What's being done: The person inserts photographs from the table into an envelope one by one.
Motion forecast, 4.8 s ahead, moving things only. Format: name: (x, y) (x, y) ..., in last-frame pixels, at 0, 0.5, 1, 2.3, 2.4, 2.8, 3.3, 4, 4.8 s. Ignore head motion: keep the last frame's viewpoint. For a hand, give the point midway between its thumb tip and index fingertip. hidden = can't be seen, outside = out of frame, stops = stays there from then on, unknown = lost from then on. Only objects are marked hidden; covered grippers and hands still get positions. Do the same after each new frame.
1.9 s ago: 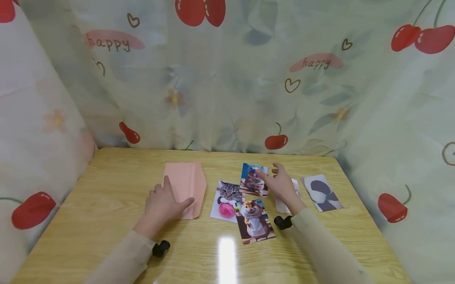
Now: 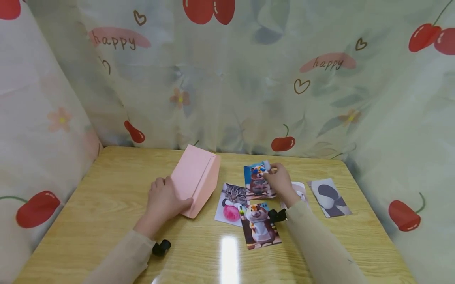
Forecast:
pink envelope: (195, 180) (203, 180) (204, 181) (205, 176) (204, 174) (201, 174) (207, 176) (209, 178) (204, 179)
blue photo of hamster in sunglasses: (259, 181) (260, 170) (249, 161) (225, 179) (222, 179) (219, 180) (222, 181) (217, 185) hidden
left hand: (182, 190) (190, 190) (192, 188) (197, 186) (196, 186) (194, 189) (199, 189) (200, 192) (196, 192)
right hand: (265, 170) (269, 164) (259, 158) (235, 173) (234, 171) (230, 173) (229, 173) (220, 179) (238, 174)

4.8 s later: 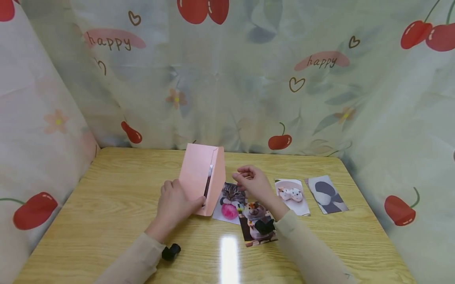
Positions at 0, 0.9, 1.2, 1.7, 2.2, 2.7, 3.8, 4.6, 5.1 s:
brown photo of hamster in white shirt: (256, 224) (256, 224) (257, 225) (258, 224) (257, 225) (257, 222) (253, 173) (253, 162) (240, 167)
right hand: (235, 172) (257, 193) (256, 199) (256, 202) (255, 200) (256, 196) (267, 166) (267, 157) (254, 161)

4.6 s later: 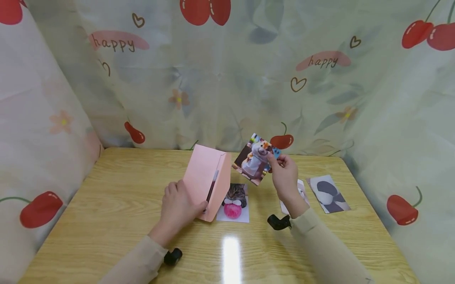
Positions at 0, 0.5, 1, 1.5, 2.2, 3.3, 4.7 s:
brown photo of hamster in white shirt: (256, 159) (243, 163) (234, 172) (229, 180) (226, 181) (224, 189) (213, 187)
left hand: (196, 192) (198, 191) (199, 191) (199, 191) (199, 190) (205, 194) (197, 193)
right hand: (269, 156) (256, 161) (245, 168) (240, 172) (238, 171) (229, 177) (242, 180)

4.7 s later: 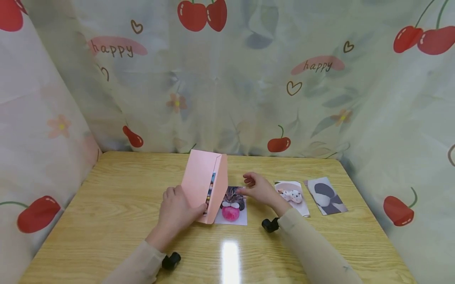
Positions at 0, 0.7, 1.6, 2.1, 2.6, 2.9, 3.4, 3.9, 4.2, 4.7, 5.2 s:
pink envelope: (205, 185) (203, 185) (195, 182) (197, 178) (198, 178) (198, 179) stops
photo of cat with pink ball: (232, 206) (232, 206) (234, 203) (237, 201) (241, 187) (246, 174) (249, 169) (248, 164) (245, 165) (235, 169) (236, 166)
left hand: (195, 196) (194, 196) (187, 194) (185, 188) (186, 188) (186, 189) (186, 189) stops
right hand: (240, 182) (240, 189) (242, 192) (249, 187) (256, 176) (261, 166) (265, 162) (266, 159) (263, 159) (253, 162) (254, 161)

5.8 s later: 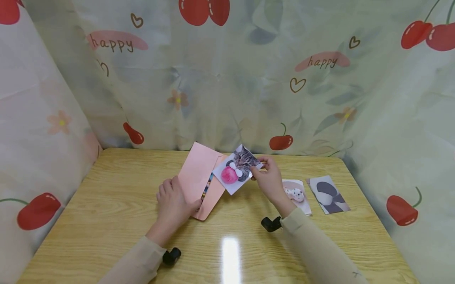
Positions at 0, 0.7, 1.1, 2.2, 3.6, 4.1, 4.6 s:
pink envelope: (201, 180) (200, 177) (199, 175) (205, 176) (210, 183) stops
photo of cat with pink ball: (236, 170) (229, 174) (226, 180) (222, 183) (217, 190) (215, 191) hidden
left hand: (191, 188) (192, 187) (193, 187) (197, 188) stops
right hand: (253, 163) (244, 166) (241, 170) (235, 168) (223, 173) (226, 171) (247, 169)

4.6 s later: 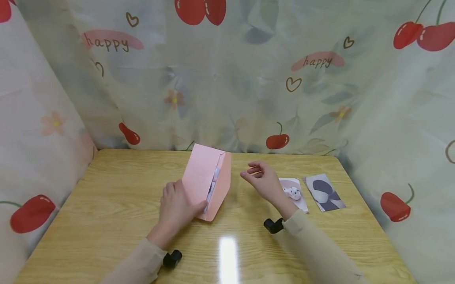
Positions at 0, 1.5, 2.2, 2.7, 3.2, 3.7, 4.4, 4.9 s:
photo of white and pink sleep mask: (293, 194) (293, 194) (287, 195) (288, 195) (288, 196) (288, 194) (283, 191) (275, 174)
right hand: (244, 168) (292, 183) (292, 184) (292, 186) (290, 188) (289, 188) (287, 181) (284, 167)

